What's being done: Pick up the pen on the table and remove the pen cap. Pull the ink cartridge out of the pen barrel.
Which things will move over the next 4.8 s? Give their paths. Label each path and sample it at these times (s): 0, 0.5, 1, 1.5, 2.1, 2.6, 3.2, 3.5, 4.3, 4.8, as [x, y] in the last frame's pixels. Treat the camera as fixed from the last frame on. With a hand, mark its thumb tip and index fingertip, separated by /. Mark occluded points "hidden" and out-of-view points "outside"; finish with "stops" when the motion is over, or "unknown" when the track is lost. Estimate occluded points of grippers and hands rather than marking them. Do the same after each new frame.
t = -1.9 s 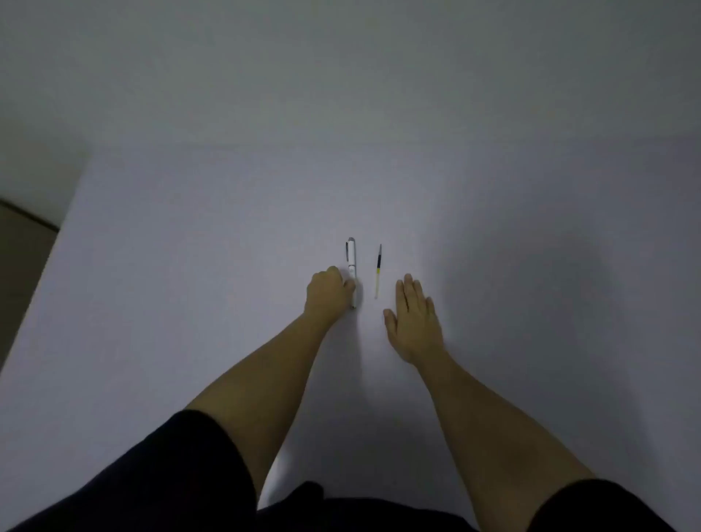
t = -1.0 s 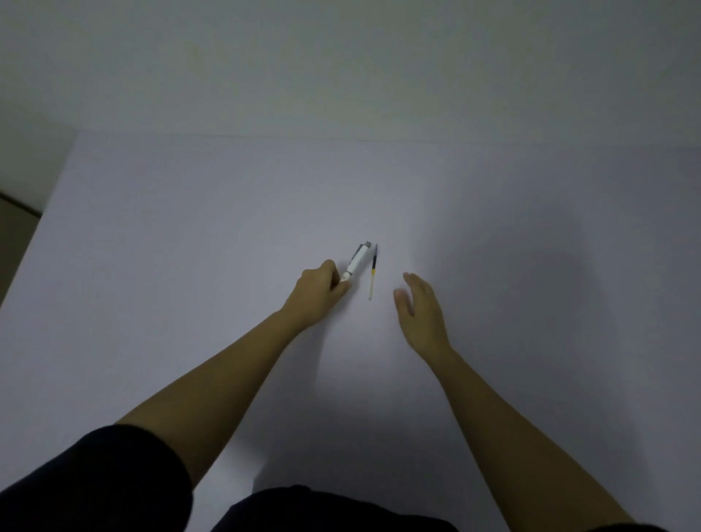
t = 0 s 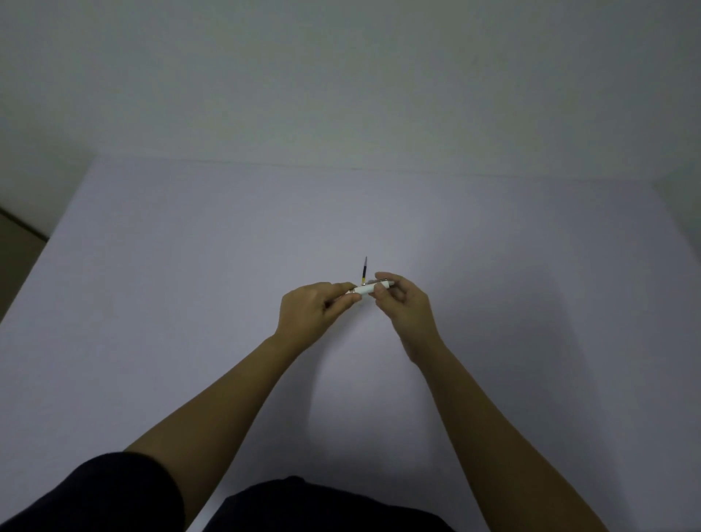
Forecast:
white pen barrel: [346, 293] [329, 281] [330, 284] [338, 270] [352, 273] [354, 267] [357, 267] [357, 268] [355, 254] [357, 259]
white pen cap: [376, 287] [381, 310] [385, 309] [396, 301] stops
silver pen tip section: hidden [345, 261] [346, 265] [363, 260] [385, 270] [390, 270] [387, 273] [387, 274] [394, 254] [394, 255]
left hand: [354, 291]/[355, 284] [338, 275]/[339, 286] [336, 279]/[337, 291] [339, 271]/[336, 283] [355, 272]/[348, 290] [359, 270]/[349, 281] [358, 269]/[352, 275] [357, 270]/[348, 277] [355, 257]/[354, 269] [354, 259]/[354, 272]
right hand: [380, 283]/[378, 275] [385, 300]/[389, 295] [387, 294]/[394, 289] [398, 244]/[392, 241] [374, 274]/[371, 265] [376, 264]/[380, 278] [383, 267]/[385, 270] [382, 264]/[382, 272] [379, 256]/[385, 246] [383, 253]/[384, 248]

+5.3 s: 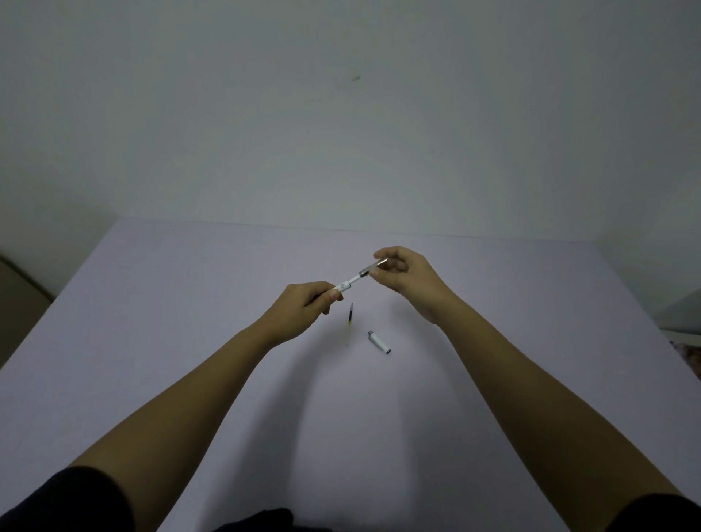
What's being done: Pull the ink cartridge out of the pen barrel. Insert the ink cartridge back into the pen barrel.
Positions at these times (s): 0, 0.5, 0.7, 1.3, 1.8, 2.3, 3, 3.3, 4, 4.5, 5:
white pen barrel: [337, 290] [331, 288] [329, 289] [331, 282] [343, 293] [308, 291] [311, 282] [309, 280] [301, 281] [299, 291] [324, 296]
silver pen tip section: [373, 267] [388, 290] [386, 319] [382, 335] stops
white ink cartridge: [354, 279] [346, 274] [343, 274] [343, 267] [350, 275] [354, 300] [357, 324] stops
black and yellow ink cartridge: [349, 322] [349, 322] [349, 322] [349, 322] [349, 322] [349, 322] [349, 322] [349, 322] [344, 317] [340, 281] [373, 274]
left hand: [335, 288]/[341, 301] [328, 289]/[339, 299] [325, 290]/[337, 297] [327, 282]/[339, 288] [341, 295]/[348, 302] [309, 293]/[300, 313] [312, 286]/[301, 304] [310, 282]/[298, 300] [302, 284]/[294, 304] [295, 293]/[302, 291] [317, 296]/[324, 293]
right hand: [370, 270]/[373, 259] [388, 298]/[387, 290] [388, 324]/[388, 318] [388, 319]/[387, 317] [352, 267]/[349, 267] [354, 292]/[357, 294] [355, 312]/[361, 315] [355, 311]/[360, 315] [351, 318]/[350, 316] [341, 284]/[342, 284] [372, 274]/[372, 272]

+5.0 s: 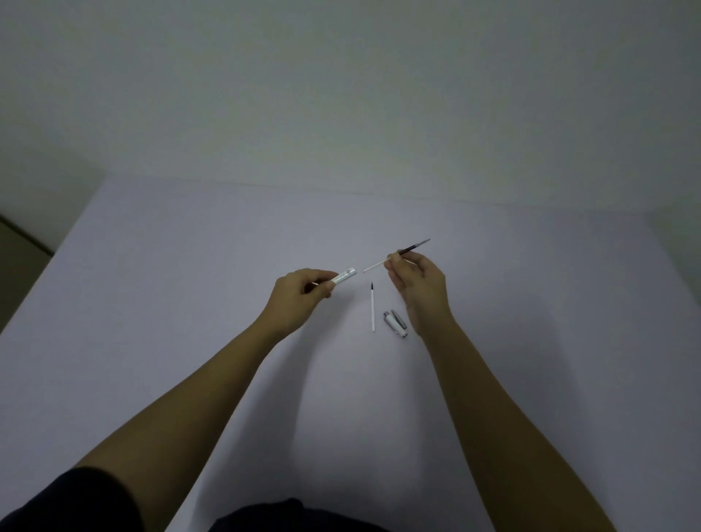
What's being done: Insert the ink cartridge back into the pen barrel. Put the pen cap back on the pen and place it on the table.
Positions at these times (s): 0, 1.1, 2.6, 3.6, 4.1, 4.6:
silver pen tip section: [399, 319] [399, 319] [395, 260] [386, 265] [383, 274] [372, 270]
black and yellow ink cartridge: [395, 256] [375, 261] [362, 271] [368, 272] hidden hidden
left hand: [329, 280]/[337, 275] [338, 274]/[349, 266] [330, 284]/[340, 279] [334, 275]/[345, 272] [338, 277]/[348, 268] [330, 273]/[342, 270]
right hand: [394, 255]/[394, 253] [387, 250]/[378, 256] [404, 258]/[404, 256] [394, 263]/[393, 256] [387, 262]/[386, 279] [380, 257]/[375, 275]

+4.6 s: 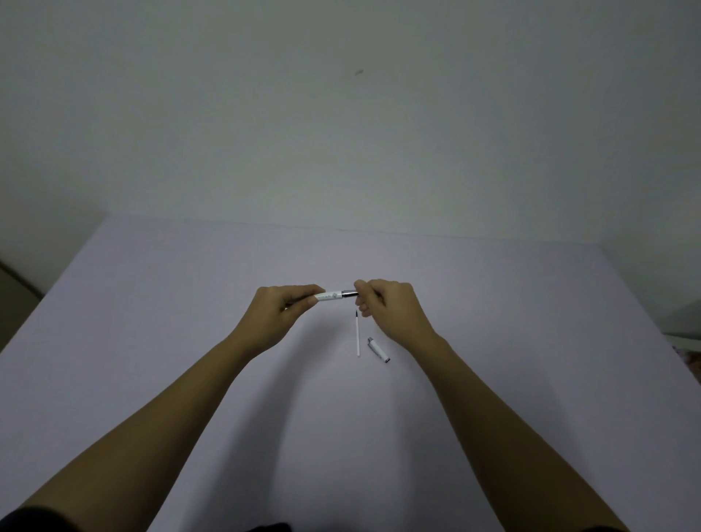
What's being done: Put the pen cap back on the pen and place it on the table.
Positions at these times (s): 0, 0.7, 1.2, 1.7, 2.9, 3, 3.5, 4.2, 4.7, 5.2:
white pen cap: [378, 350] [378, 350] [378, 350] [378, 350] [378, 350] [378, 350] [378, 350] [376, 345] [379, 297] [373, 286]
right hand: [360, 281]/[357, 298] [357, 288]/[359, 291] [356, 290]/[356, 287] [357, 291]/[358, 287] [360, 290]/[370, 292] [358, 298]/[366, 280] [365, 286]/[367, 289] [375, 342]/[385, 354] [380, 299]/[388, 289] [374, 290]/[378, 278]

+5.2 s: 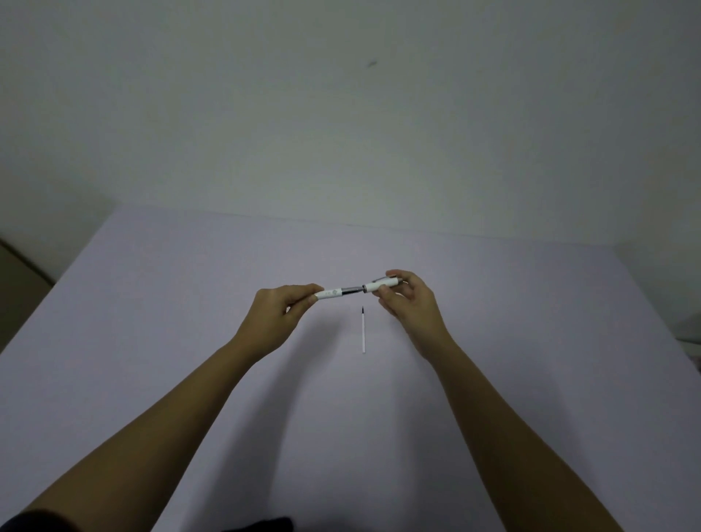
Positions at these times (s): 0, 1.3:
white pen barrel: [323, 294] [338, 328]
white pen cap: [381, 284] [339, 307]
left hand: [314, 295]/[324, 290] [338, 333]/[334, 345]
right hand: [381, 287]/[386, 276] [373, 346]/[381, 326]

